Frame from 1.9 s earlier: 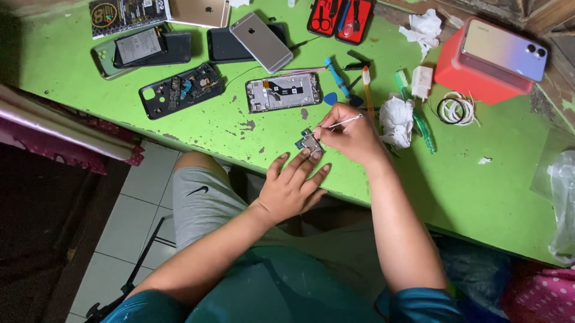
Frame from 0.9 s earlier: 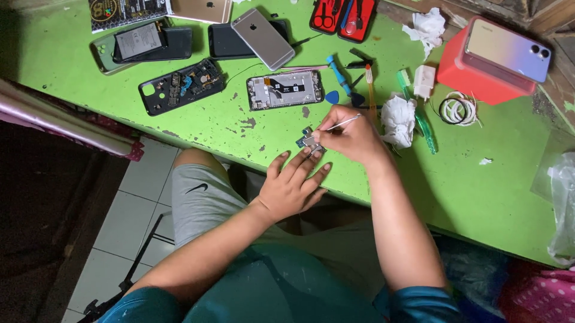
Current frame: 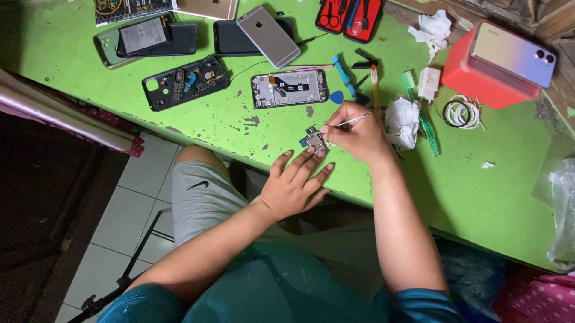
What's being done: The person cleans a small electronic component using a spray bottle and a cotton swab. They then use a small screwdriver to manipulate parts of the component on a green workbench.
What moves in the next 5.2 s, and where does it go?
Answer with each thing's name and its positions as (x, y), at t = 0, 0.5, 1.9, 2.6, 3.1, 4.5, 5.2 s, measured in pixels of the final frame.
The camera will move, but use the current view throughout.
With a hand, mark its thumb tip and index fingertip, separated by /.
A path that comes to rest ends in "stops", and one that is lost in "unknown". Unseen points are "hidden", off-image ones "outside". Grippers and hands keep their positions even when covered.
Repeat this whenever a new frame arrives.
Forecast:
thin metal screwdriver: (349, 121) (347, 121) (352, 130) (349, 129) (348, 126) (343, 130) (341, 136)
left hand: (330, 190)/(333, 164) (330, 189)/(333, 165) (323, 191)/(328, 171) (326, 189)/(326, 171) (329, 192)/(328, 173) (327, 195)/(324, 175) (325, 197)/(323, 178)
right hand: (327, 133)/(331, 126) (326, 131)/(330, 125) (326, 132)/(336, 129) (324, 133)/(333, 129) (326, 129)/(335, 126) (319, 132)/(329, 135) (315, 139)/(328, 141)

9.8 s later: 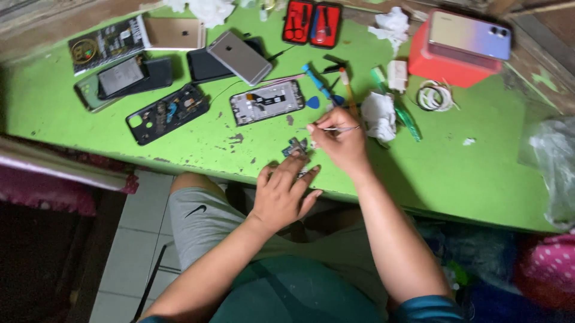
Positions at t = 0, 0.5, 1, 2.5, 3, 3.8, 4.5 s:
small circuit board: (295, 148) (290, 164) (292, 162) (291, 151) stops
thin metal screwdriver: (332, 129) (335, 129) (338, 130) (321, 139) (320, 140) (324, 138) (328, 138)
left hand: (321, 191)/(318, 168) (349, 221)/(336, 192) (306, 161)/(287, 140) (320, 196)/(315, 171) (317, 191)/(313, 172) stops
right hand: (313, 127)/(322, 126) (289, 149)/(300, 153) (338, 131)/(339, 132) (298, 145)/(307, 141) (296, 147)/(304, 142) (301, 145)/(309, 140) (307, 141)/(315, 138)

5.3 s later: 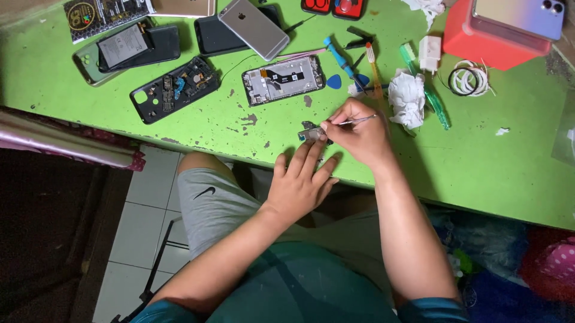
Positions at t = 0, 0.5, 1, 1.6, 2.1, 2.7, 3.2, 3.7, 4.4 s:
thin metal screwdriver: (350, 122) (354, 122) (358, 122) (367, 129) (365, 128) stops
right hand: (325, 125)/(335, 122) (330, 123)/(340, 121) (333, 124)/(343, 123) (343, 125)/(355, 126) (342, 123)/(353, 124) (345, 123)/(356, 123) stops

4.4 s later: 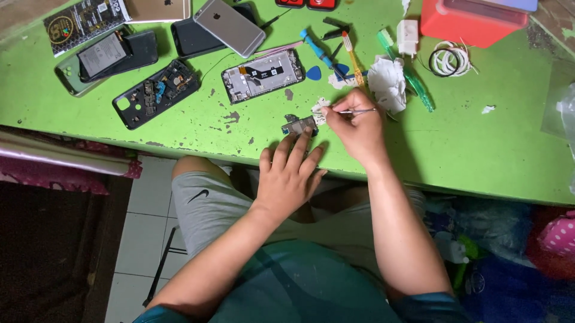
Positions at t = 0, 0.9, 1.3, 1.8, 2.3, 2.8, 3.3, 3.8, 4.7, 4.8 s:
thin metal screwdriver: (345, 112) (346, 114) (345, 115) (347, 113) (346, 114) (351, 114) (366, 109) (326, 114) stops
left hand: (327, 167)/(322, 143) (325, 166)/(320, 143) (325, 167)/(320, 144) (325, 167)/(321, 143) (326, 167)/(322, 144) (326, 167)/(322, 143) (310, 162)/(293, 137) (280, 128)/(268, 121) (288, 149)/(283, 133) (288, 150)/(284, 135)
right hand: (328, 110)/(338, 110) (326, 115)/(336, 113) (323, 115)/(334, 113) (327, 113)/(337, 111) (327, 114)/(337, 112) (327, 116)/(341, 114) (357, 97)/(355, 110) (311, 131)/(317, 107) (326, 111)/(339, 116) (331, 109)/(339, 110)

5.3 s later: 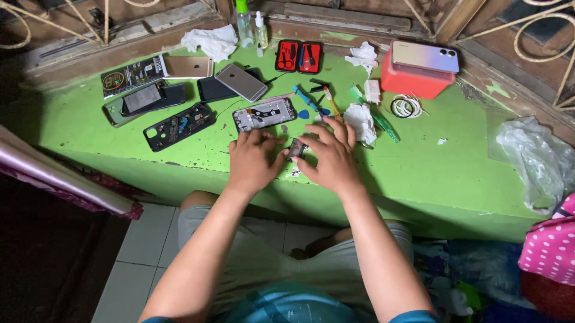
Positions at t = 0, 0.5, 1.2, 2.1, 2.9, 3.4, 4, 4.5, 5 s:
clear spray bottle with green cap: (244, 24) (244, 24) (244, 24) (244, 24) (250, 16) (245, 17) (203, 60) (205, 118) (224, 117)
left hand: (285, 155)/(280, 146) (282, 153)/(282, 142) (255, 140)/(261, 131) (255, 18)/outside (260, 18)/outside (245, 23)/outside (205, 57)/(184, 30) (203, 118)/(200, 89) (244, 116)/(229, 90)
right hand: (297, 158)/(300, 142) (308, 152)/(305, 132) (343, 130)/(349, 117) (325, 134)/(329, 133) (330, 135)/(333, 130) (322, 133)/(323, 134) (336, 136)/(327, 127) (298, 158)/(299, 136) (296, 154)/(294, 136)

